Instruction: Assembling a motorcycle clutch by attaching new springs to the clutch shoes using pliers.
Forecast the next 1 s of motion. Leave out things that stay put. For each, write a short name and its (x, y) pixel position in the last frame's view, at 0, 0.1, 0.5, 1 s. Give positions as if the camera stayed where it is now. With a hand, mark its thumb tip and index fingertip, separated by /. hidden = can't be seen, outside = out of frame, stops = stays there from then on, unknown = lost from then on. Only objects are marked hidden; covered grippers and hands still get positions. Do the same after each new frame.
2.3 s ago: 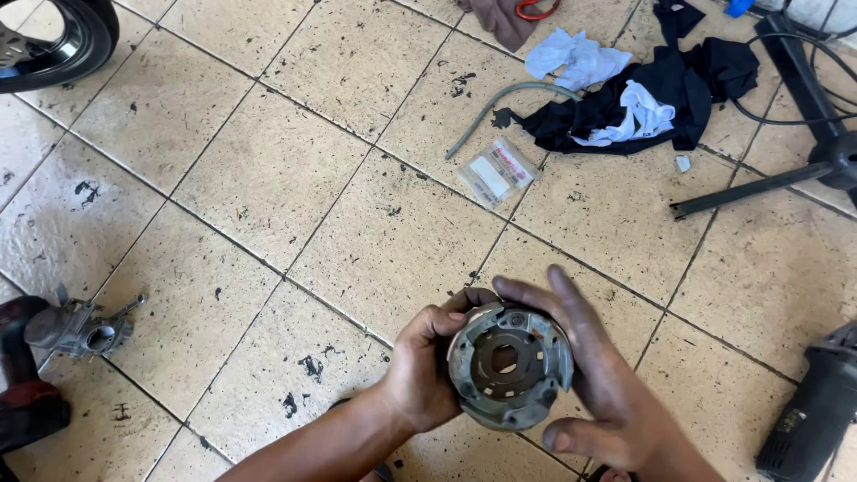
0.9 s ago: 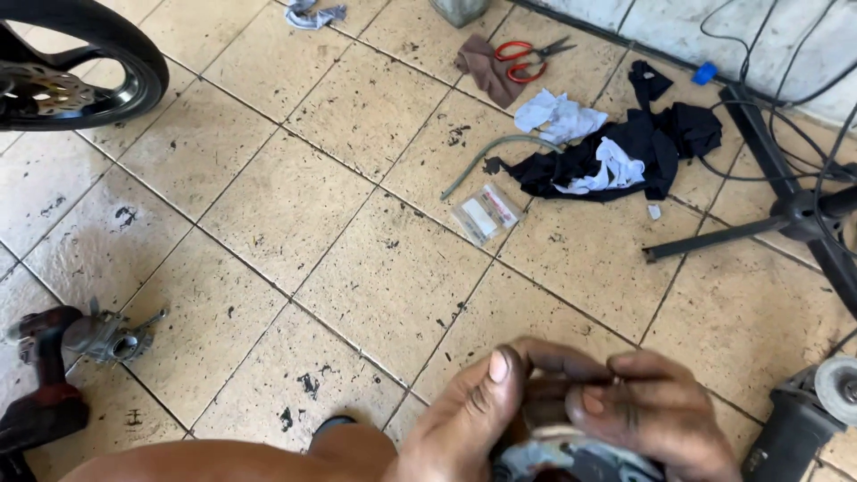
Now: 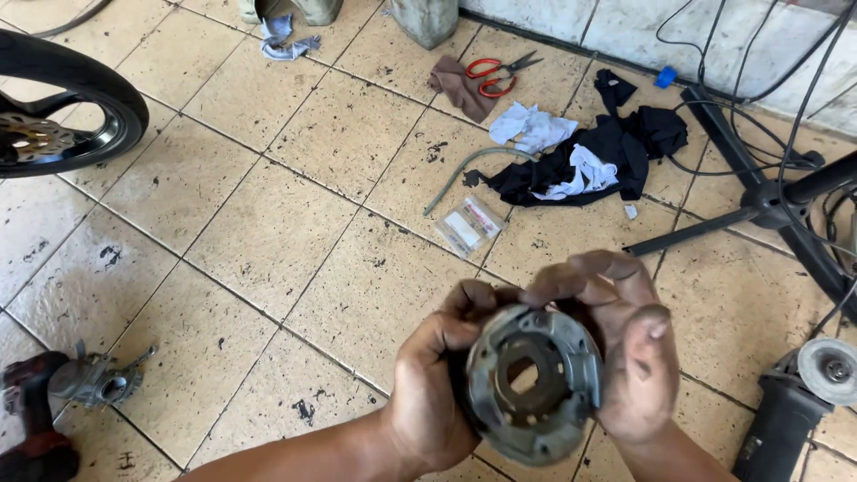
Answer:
round metal clutch shoe assembly: (533, 384) (537, 398) (548, 420) (546, 397)
left hand: (473, 324)/(489, 304) (471, 316)/(496, 323) (511, 314)/(587, 358) (537, 338)/(579, 336)
right hand: (666, 311)/(585, 266) (675, 330)/(568, 282) (660, 414)/(566, 314) (663, 434)/(654, 236)

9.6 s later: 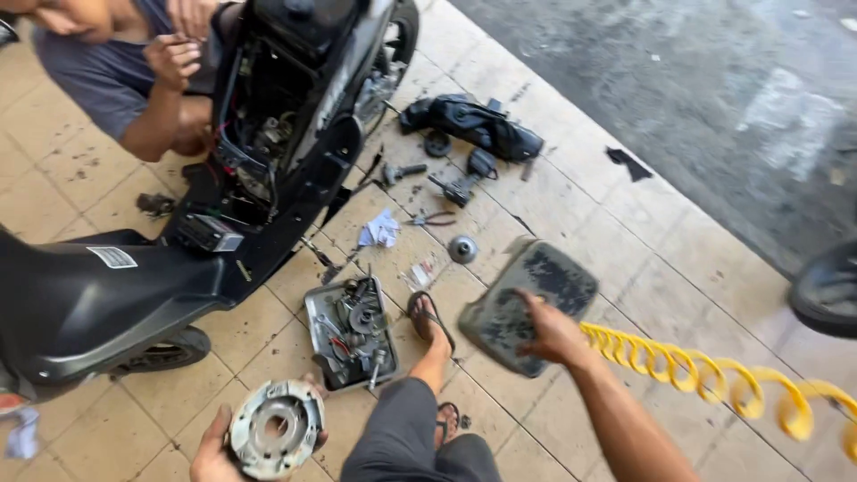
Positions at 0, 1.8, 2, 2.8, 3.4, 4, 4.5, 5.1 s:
round metal clutch shoe assembly: (276, 428) (521, 302) (492, 300) (530, 298) (565, 321) (580, 322) (549, 303) (536, 294)
worn grey-green plastic jerrycan: (529, 308) hidden hidden hidden hidden hidden hidden (617, 456)
small metal clutch spring: hidden hidden hidden hidden (607, 293) (633, 313) (650, 311) hidden
left hand: (230, 404)/(300, 384) (504, 262)/(532, 262) (470, 278)/(502, 262) (500, 259)/(548, 256) (546, 292)/(579, 273) (563, 309)/(597, 274) (530, 286)/(563, 263) (510, 260)/(549, 246)

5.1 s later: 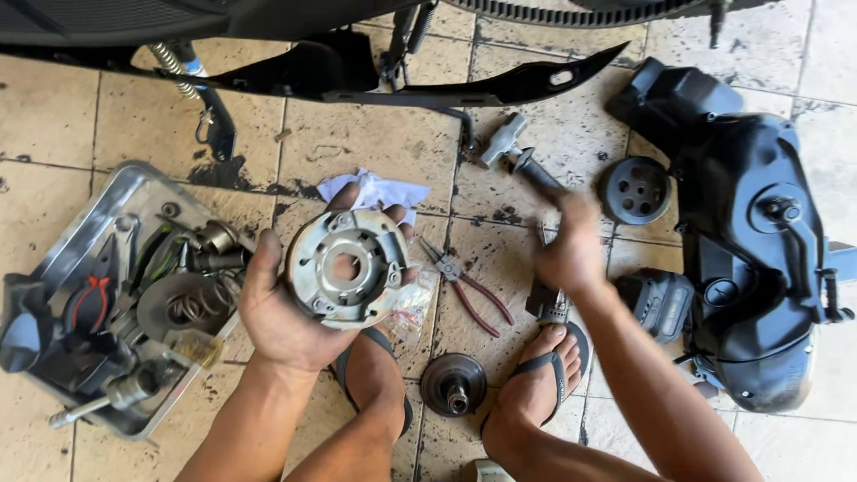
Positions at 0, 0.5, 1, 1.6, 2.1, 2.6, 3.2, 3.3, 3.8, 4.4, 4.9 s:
round metal clutch shoe assembly: (347, 268) (370, 270) (405, 265) (400, 291) hidden hidden hidden hidden (496, 289) (447, 268) (440, 260)
dark clutch bell with holes: (635, 190) (614, 198) (485, 276) (420, 290) (419, 290) (400, 293) (426, 298) (446, 296) (496, 293) (435, 264) (426, 259)
left hand: (268, 236)/(359, 191) (292, 226)/(382, 189) (336, 215)/(417, 191) (373, 224)/(430, 196) (386, 225)/(428, 191) (353, 232)/(441, 208) (458, 387)/(401, 205) (476, 402)/(409, 212) (437, 370)/(429, 197) (424, 287)/(419, 231) (401, 273)/(405, 234)
right hand: (530, 228)/(538, 198) (582, 200)/(651, 170) (486, 328)/(517, 189) (435, 358)/(431, 221) (430, 349)/(418, 231) (411, 359)/(397, 235) (447, 390)/(465, 203) (469, 388)/(481, 201) (536, 351)/(494, 236) (469, 278)/(474, 212) (455, 270)/(485, 200)

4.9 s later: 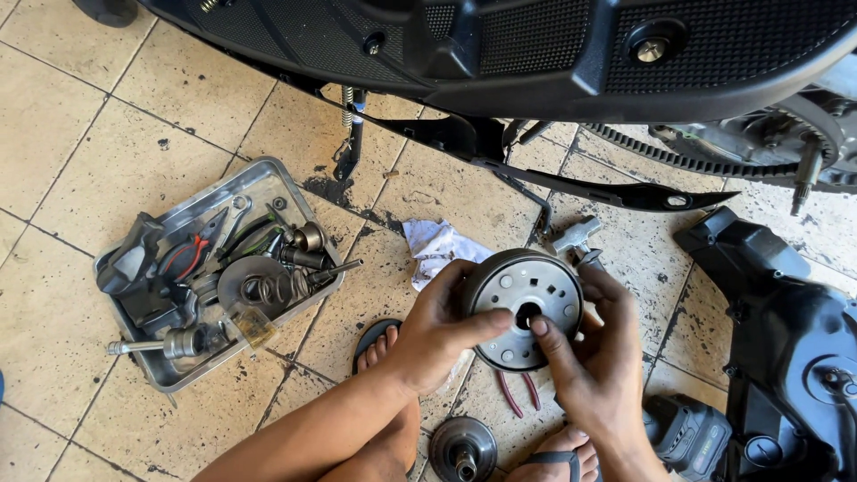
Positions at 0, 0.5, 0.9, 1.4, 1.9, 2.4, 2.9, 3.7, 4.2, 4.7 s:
round metal clutch shoe assembly: (526, 313) (501, 306) (534, 312) (569, 318) (544, 323) outside outside outside outside outside
dark clutch bell with holes: (522, 307) (488, 303) (539, 333) (420, 263) (455, 294) outside outside outside outside outside
left hand: (498, 311)/(499, 283) (469, 288)/(524, 270) (548, 407)/(554, 345) (440, 284)/(442, 235) (396, 240)/(472, 231) (211, 290)/(389, 333) outside outside/(288, 461) outside outside/(155, 480)
right hand: (535, 326)/(576, 277) (505, 350)/(516, 318) (615, 311)/(550, 277) (647, 308)/(573, 273) (538, 385)/(575, 240) outside unknown

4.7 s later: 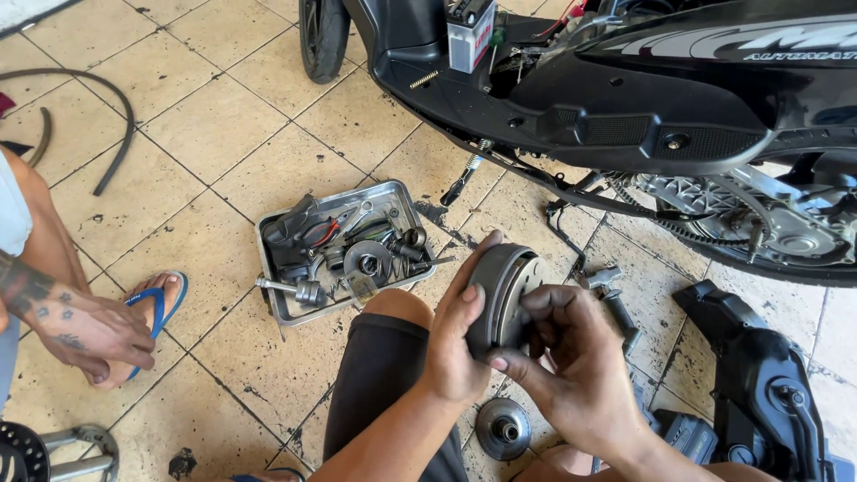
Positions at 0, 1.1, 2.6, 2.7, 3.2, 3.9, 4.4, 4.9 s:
round metal clutch shoe assembly: (520, 305) (623, 314) (504, 286) (512, 276) (515, 270) (521, 266) (525, 270) (515, 302)
dark clutch bell with holes: (498, 300) (407, 224) (462, 288) stops
left hand: (473, 292)/(497, 236) (393, 200)/(407, 198) (488, 255)/(510, 259) (494, 248)/(519, 252) (501, 264)/(523, 244) (517, 282)/(529, 246) (519, 284)/(536, 251) (503, 271)/(526, 288)
right hand: (495, 362)/(527, 311) (704, 276)/(628, 269) (539, 338)/(536, 326) (537, 342)/(538, 329) (548, 299)/(555, 288) (522, 282)/(528, 273) (524, 289)/(529, 280) (540, 311)/(526, 283)

